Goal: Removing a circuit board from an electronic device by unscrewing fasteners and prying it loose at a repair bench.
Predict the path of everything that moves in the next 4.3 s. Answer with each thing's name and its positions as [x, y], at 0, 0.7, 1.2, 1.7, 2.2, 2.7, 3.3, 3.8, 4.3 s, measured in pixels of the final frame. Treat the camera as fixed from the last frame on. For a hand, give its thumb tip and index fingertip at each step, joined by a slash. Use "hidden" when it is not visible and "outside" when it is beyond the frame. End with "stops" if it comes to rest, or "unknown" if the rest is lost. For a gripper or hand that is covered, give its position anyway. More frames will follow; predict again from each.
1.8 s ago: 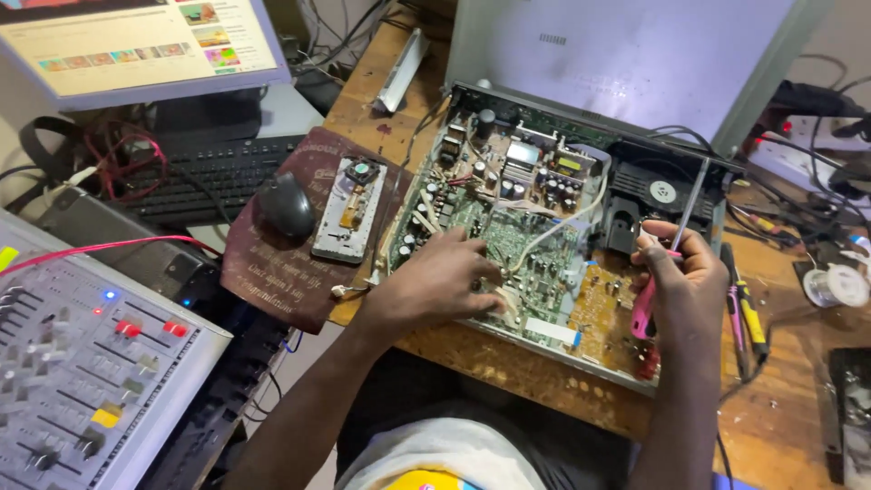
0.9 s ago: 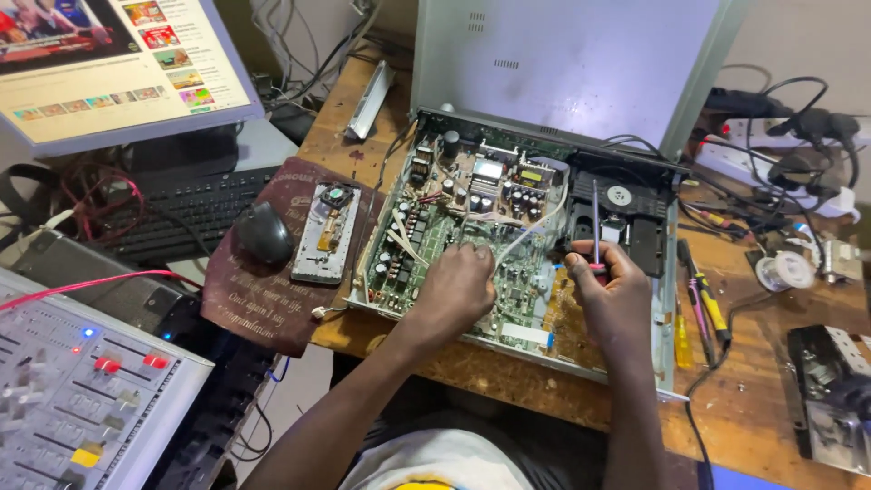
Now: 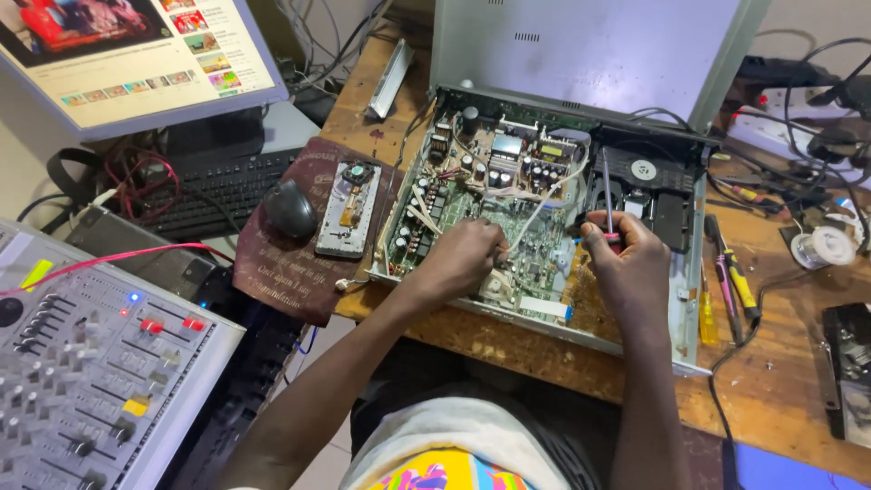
pink and black screwdriver: [612, 238] [610, 238] [695, 218] [676, 232] [637, 233] [591, 230] [671, 241] [624, 216] [616, 231]
white cable: [544, 201] [563, 198] [649, 159] [614, 184] [600, 162] stops
grey flat ribbon cable: [580, 142] [580, 142] [580, 142] [580, 142] [583, 154] [583, 153] [606, 143] stops
left hand: [495, 260]/[494, 261] [541, 253]/[534, 255] [566, 259]/[566, 237] [508, 197]/[521, 187] [536, 214]/[544, 203] [544, 203]/[544, 200] [640, 225]/[649, 216] [512, 248]/[522, 237] [505, 268]/[514, 254]
right hand: [587, 231]/[589, 222] [587, 229]/[589, 220] [660, 213]/[665, 214] [651, 236]/[652, 224] [611, 233]/[617, 226] [560, 232]/[564, 224] [653, 240]/[687, 224] [628, 219]/[644, 178] [648, 234]/[685, 214]

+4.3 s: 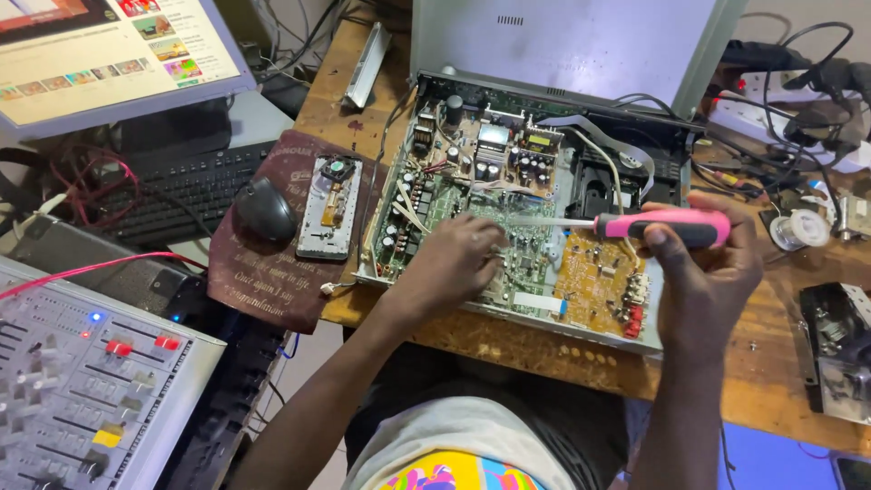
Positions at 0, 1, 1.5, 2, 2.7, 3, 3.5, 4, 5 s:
pink and black screwdriver: [619, 225] [606, 220] [606, 218] [604, 219] [602, 217] [598, 210] [608, 216] [629, 220] [618, 215]
left hand: [502, 264]/[510, 249] [563, 246]/[575, 246] [565, 244]/[577, 244] [567, 246]/[579, 243] [569, 247]/[580, 243] [577, 250]/[566, 238] [579, 257]/[567, 242] [552, 268]/[556, 255] [545, 245]/[547, 249]
right hand: [653, 227]/[689, 205] [588, 203]/[648, 159] [591, 204]/[649, 159] [593, 206]/[651, 158] [665, 192]/[646, 163] [639, 197]/[621, 159] [593, 203]/[631, 140] [630, 186]/[669, 152] [634, 169]/[677, 148]

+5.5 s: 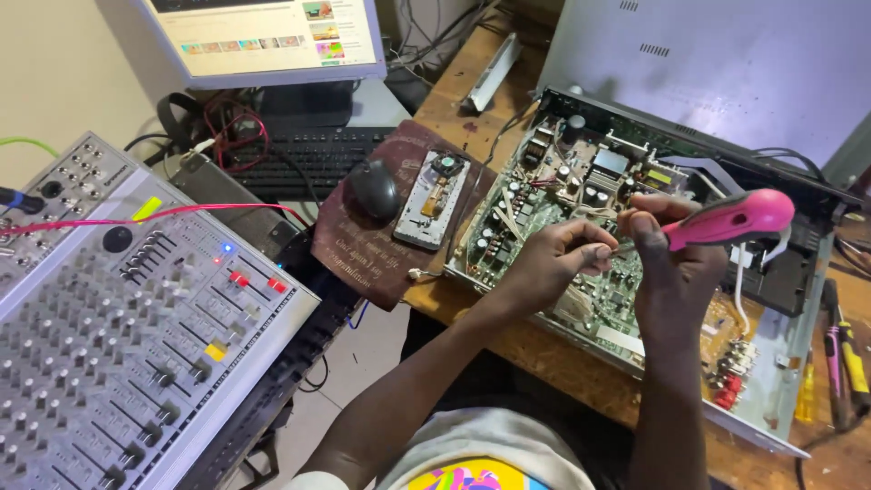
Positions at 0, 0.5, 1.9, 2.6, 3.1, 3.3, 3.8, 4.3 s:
pink and black screwdriver: [680, 233] [741, 244] [606, 214] [670, 203] [637, 198] [575, 195] [636, 276] [711, 334]
left hand: [608, 251]/[615, 251] [598, 232]/[618, 244] [403, 218]/[404, 209] [555, 231]/[565, 217] [494, 207]/[527, 182] [488, 214]/[515, 188] [539, 276]/[569, 264] [578, 364]/[585, 334]
right hand: [638, 215]/[641, 202] [705, 219]/[698, 207] [561, 203]/[564, 189] [645, 196]/[624, 200] [612, 193]/[621, 179] [548, 201]/[602, 153] [641, 291]/[711, 247] [726, 364]/[831, 337]

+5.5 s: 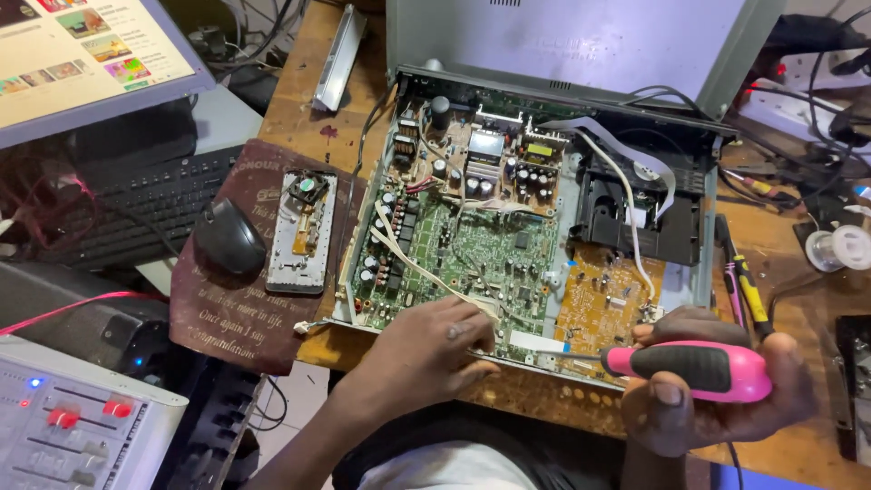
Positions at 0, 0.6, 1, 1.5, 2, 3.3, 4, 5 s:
pink and black screwdriver: [640, 362] [613, 320] [624, 334] [620, 337] [576, 318] [480, 274] [515, 179] [582, 176]
left hand: [495, 376]/[486, 351] [474, 374]/[457, 347] [455, 350]/[444, 356] [460, 338]/[442, 347] [391, 358]/[412, 349] [404, 361]/[423, 343] [453, 303]/[432, 246] [407, 283]/[419, 220]
right hand: [672, 372]/[785, 349] [645, 325]/[731, 295] [659, 346]/[748, 322] [675, 359]/[716, 323] [607, 332]/[691, 258] [500, 284]/[549, 245] [535, 183]/[590, 135] [599, 153]/[653, 119]

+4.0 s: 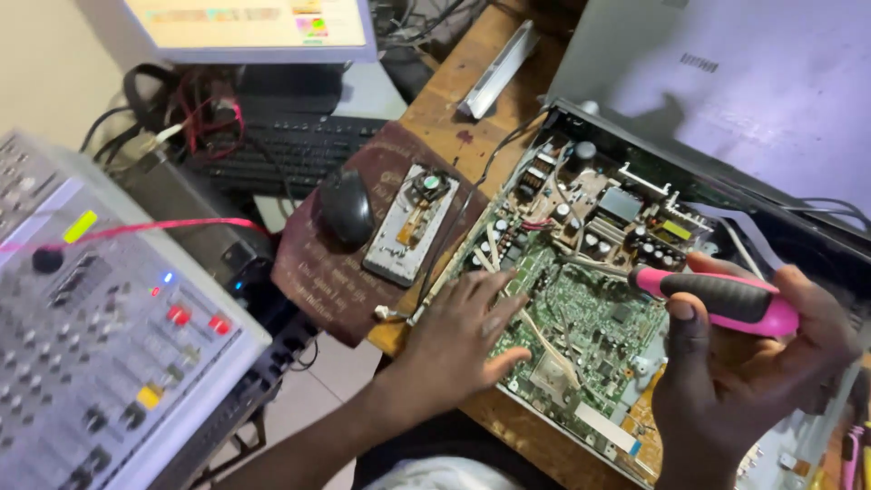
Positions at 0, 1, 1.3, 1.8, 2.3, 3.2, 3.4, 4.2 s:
pink and black screwdriver: [667, 286] [740, 305] [733, 315] [727, 346] [744, 360] [782, 393] [768, 384] [694, 407]
left hand: [528, 357]/[525, 291] [488, 316]/[522, 261] [495, 317]/[515, 233] [502, 303]/[536, 239] [514, 285]/[538, 233] [519, 301]/[530, 245] [510, 301]/[530, 243] [637, 433]/[634, 440]
right hand: [688, 298]/[784, 281] [772, 289]/[863, 284] [761, 297]/[851, 285] [737, 315]/[820, 322] [757, 334]/[848, 336] [785, 361]/outside [720, 354]/[773, 315] [684, 437]/[686, 399]

